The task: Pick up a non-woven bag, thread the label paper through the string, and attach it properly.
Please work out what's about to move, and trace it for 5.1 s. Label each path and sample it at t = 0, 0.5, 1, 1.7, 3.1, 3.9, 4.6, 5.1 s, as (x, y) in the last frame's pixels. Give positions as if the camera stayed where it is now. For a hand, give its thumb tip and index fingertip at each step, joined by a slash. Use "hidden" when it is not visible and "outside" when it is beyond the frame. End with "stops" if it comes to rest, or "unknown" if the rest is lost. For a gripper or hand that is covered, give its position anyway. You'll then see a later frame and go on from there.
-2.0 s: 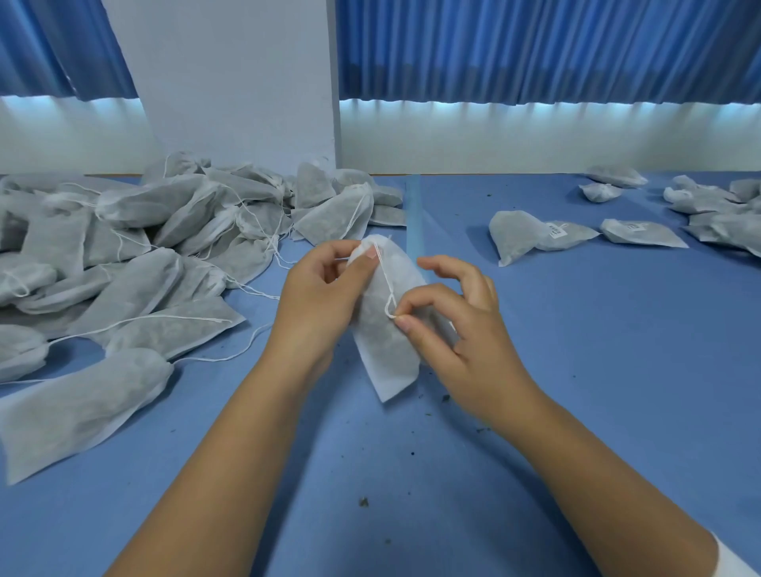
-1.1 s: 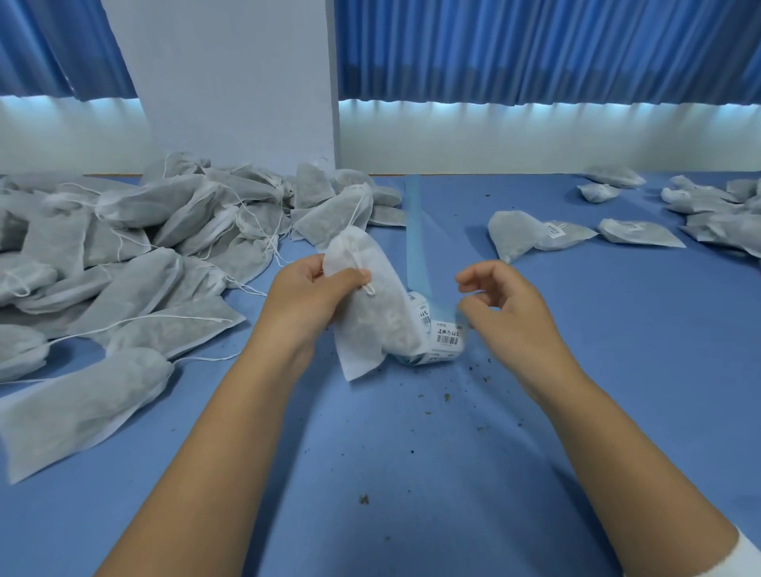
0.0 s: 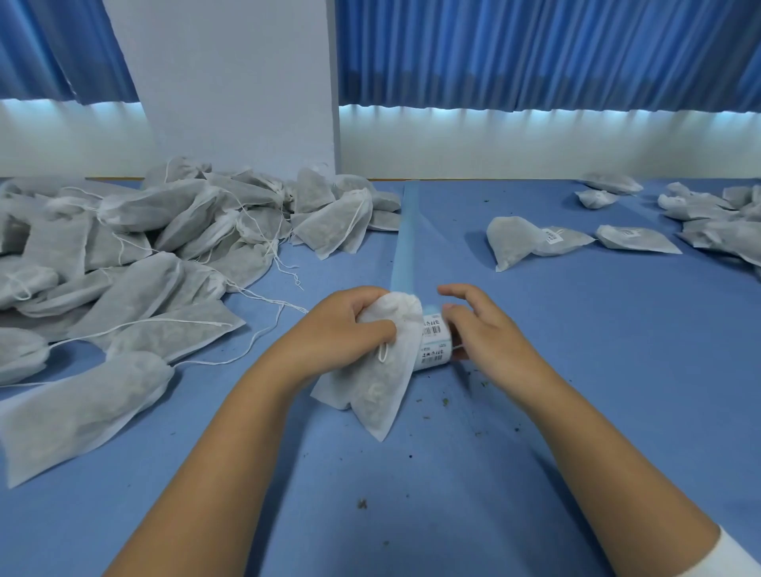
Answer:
white non-woven drawstring bag: (378, 366) (377, 364) (377, 363) (378, 364) (377, 366) (407, 345) (421, 313) (409, 315)
white barcode label: (433, 327) (430, 326) (430, 328) (431, 323) (451, 281) (446, 220) (477, 228) (428, 293)
left hand: (387, 333)/(407, 318) (383, 330)/(402, 317) (386, 328)/(405, 313) (387, 325)/(407, 314) (385, 329)/(406, 317) (425, 325)/(424, 290) (424, 312)/(414, 292) (416, 310)/(402, 289)
right hand: (443, 304)/(432, 289) (434, 331)/(433, 314) (435, 325)/(435, 317) (436, 318)/(435, 306) (469, 279)/(467, 284) (426, 308)/(446, 238) (469, 267)/(481, 241) (444, 289)/(437, 300)

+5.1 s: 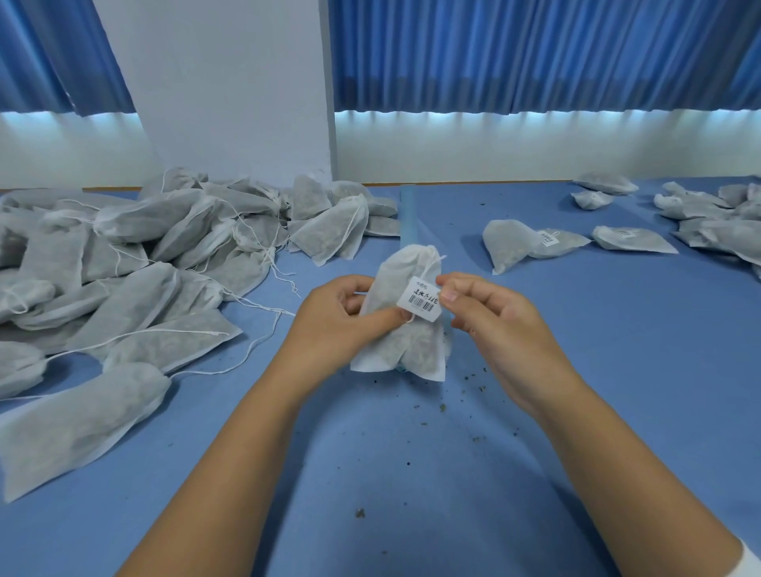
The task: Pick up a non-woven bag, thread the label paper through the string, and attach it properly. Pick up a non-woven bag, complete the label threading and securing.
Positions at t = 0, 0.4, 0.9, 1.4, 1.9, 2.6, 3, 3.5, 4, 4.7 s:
white non-woven drawstring bag: (404, 321) (414, 332) (412, 328) (418, 322) (387, 310) (555, 260) stops
white barcode label: (422, 299) (425, 306) (419, 306) (424, 297) (390, 285) (559, 258) stops
white non-woven drawstring bag: (240, 271) (240, 271) (240, 271) (240, 271) (240, 271) (240, 271) (240, 271) (280, 309) (276, 301) (285, 298)
white non-woven drawstring bag: (194, 294) (194, 294) (194, 294) (194, 294) (194, 294) (194, 294) (194, 294) (271, 331) (252, 343) (237, 355)
white non-woven drawstring bag: (130, 307) (130, 307) (130, 307) (130, 307) (130, 307) (130, 307) (130, 307) (177, 317) stops
left hand: (411, 316)/(398, 295) (420, 331)/(410, 302) (400, 295)/(405, 298) (410, 305)/(407, 292) (366, 277)/(366, 294) (307, 317)/(318, 315) (309, 305)/(311, 309) (437, 315)/(449, 313) (341, 317)/(362, 310) (327, 322)/(332, 290)
right hand: (438, 294)/(431, 306) (432, 301)/(439, 304) (421, 309)/(440, 287) (434, 296)/(444, 275) (415, 324)/(411, 324) (452, 303)/(440, 279) (448, 304)/(436, 283) (416, 335)/(399, 317) (421, 312)/(408, 307) (399, 350)/(382, 346)

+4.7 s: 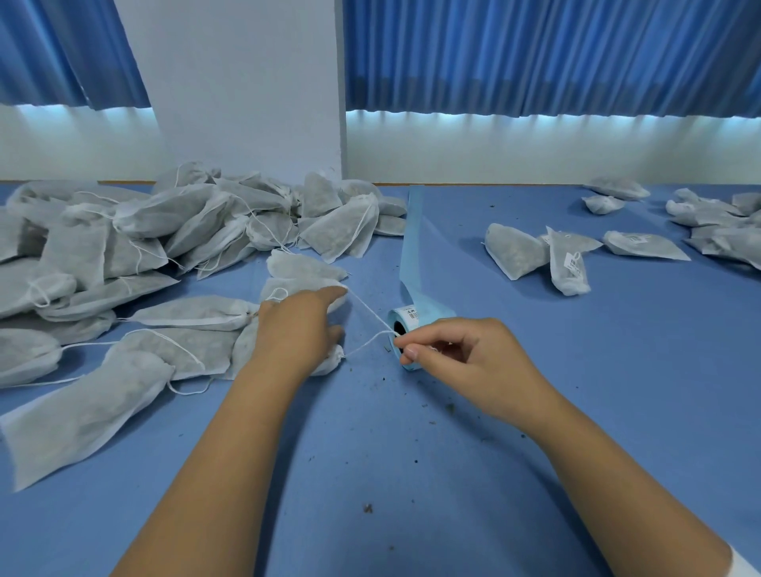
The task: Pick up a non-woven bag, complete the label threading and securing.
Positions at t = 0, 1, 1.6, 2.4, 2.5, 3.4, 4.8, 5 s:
white non-woven drawstring bag: (297, 294) hidden hidden (388, 357) (370, 351) (370, 373) (372, 381) (371, 381)
white non-woven drawstring bag: (250, 349) (265, 354) stops
left hand: (337, 319)/(342, 287) (376, 285)/(389, 291) (393, 280)/(393, 283) (412, 273)/(434, 262) (402, 281)/(421, 265) (408, 295)/(429, 312) (423, 311)/(429, 323) (420, 309)/(426, 321)
right hand: (409, 349)/(393, 344) (424, 323)/(421, 295) (428, 309)/(417, 316) (435, 307)/(430, 312) (419, 327)/(417, 332) (471, 297)/(473, 282) (434, 318)/(450, 311) (435, 315)/(456, 305)

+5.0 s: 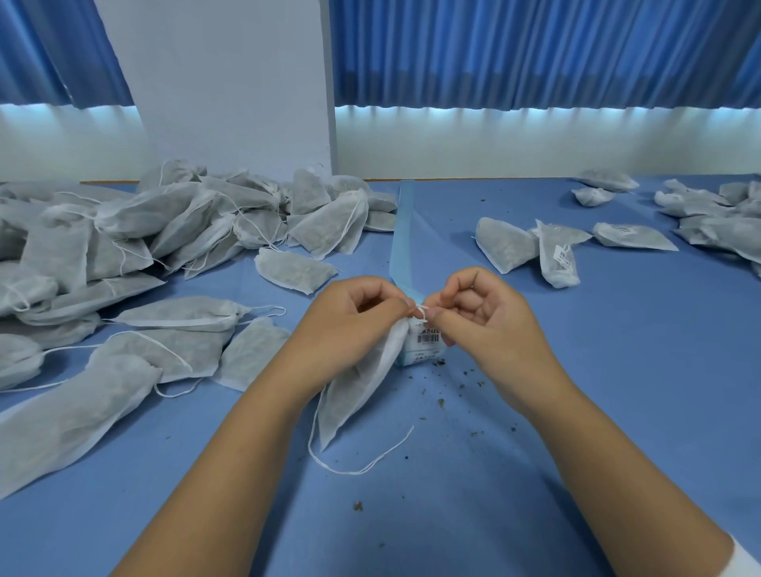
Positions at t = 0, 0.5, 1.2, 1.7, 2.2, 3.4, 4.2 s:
white non-woven drawstring bag: (359, 378) (365, 378) (365, 377) (369, 382) (369, 381) (379, 395) (391, 331)
left hand: (408, 304)/(414, 316) (412, 301)/(422, 317) (412, 295)/(422, 303) (420, 304)/(417, 316) (424, 312)/(418, 303) (429, 300)/(428, 282) (379, 266)/(369, 295)
right hand: (423, 311)/(443, 300) (417, 314)/(438, 301) (423, 301)/(420, 300) (436, 290)/(432, 290) (440, 285)/(436, 286) (468, 274)/(461, 279) (412, 311)/(406, 310)

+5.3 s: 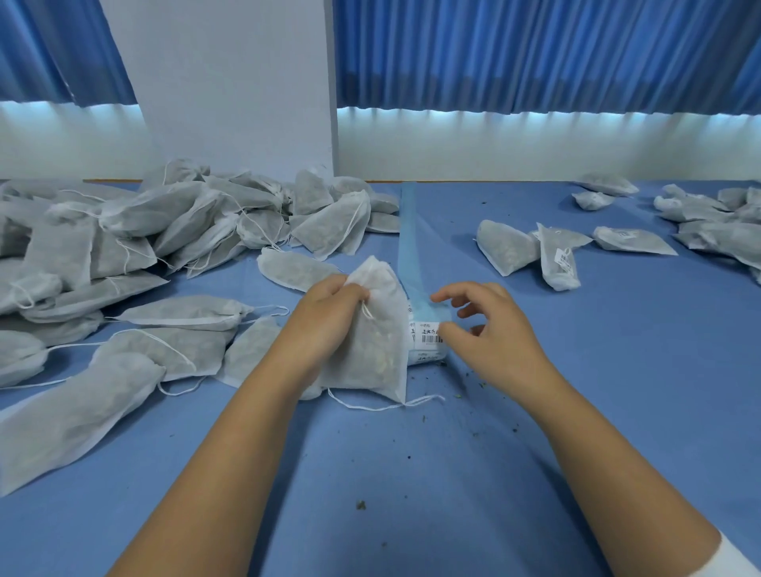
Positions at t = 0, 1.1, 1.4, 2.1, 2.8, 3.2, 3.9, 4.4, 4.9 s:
roll of barcode labels: (426, 335) (425, 336) (426, 336) (414, 324) stops
white non-woven drawstring bag: (371, 335) (383, 345) (384, 344) (382, 339) (429, 320) (400, 309) (415, 334) (417, 335) (417, 325)
white barcode label: (426, 333) (425, 324) (426, 323) (449, 260) (487, 229) (454, 268) (435, 292) (432, 304) (423, 298)
left hand: (362, 289)/(368, 304) (371, 291)/(367, 309) (371, 290)/(365, 309) (368, 290)/(367, 307) (429, 315)/(421, 299) (408, 297)/(399, 300) (421, 322)/(412, 310) (431, 329)/(424, 309) (408, 289)/(417, 304)
right hand: (440, 326)/(430, 299) (431, 322)/(427, 306) (431, 321)/(430, 314) (452, 293)/(459, 275) (454, 279)/(487, 239) (473, 271)/(471, 274) (450, 287)/(451, 296) (440, 295)/(439, 303) (428, 299)/(457, 259)

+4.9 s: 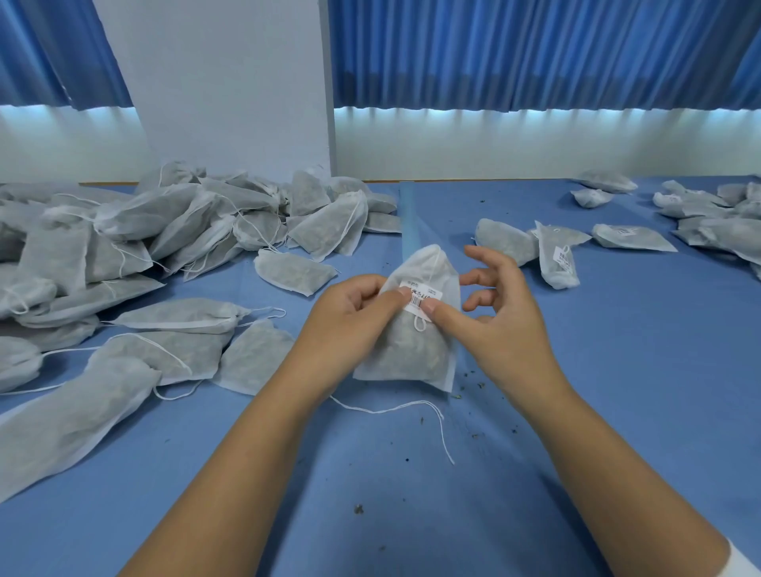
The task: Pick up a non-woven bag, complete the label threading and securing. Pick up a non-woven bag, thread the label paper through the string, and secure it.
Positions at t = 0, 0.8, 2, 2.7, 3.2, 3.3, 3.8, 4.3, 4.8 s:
white non-woven drawstring bag: (414, 326) (406, 301) (556, 230) stops
white barcode label: (420, 299) (399, 273) (561, 227) stops
white non-woven drawstring bag: (253, 357) (253, 357) (293, 375) (326, 383) (323, 392) (335, 401) (340, 401) (354, 417) (356, 405)
left hand: (405, 290)/(414, 304) (387, 267)/(399, 291) (317, 350)/(341, 350) (374, 326)/(390, 320) (402, 350)/(410, 356) (410, 358)/(420, 358) (399, 317)/(410, 310) (419, 331)/(429, 348) (403, 307)/(415, 323)
right hand: (425, 299)/(454, 258) (430, 293)/(457, 261) (435, 311)/(422, 309) (395, 350)/(415, 340) (426, 313)/(440, 307) (428, 307)/(433, 300) (414, 322)/(409, 330) (431, 302)/(420, 291) (423, 326)/(408, 328)

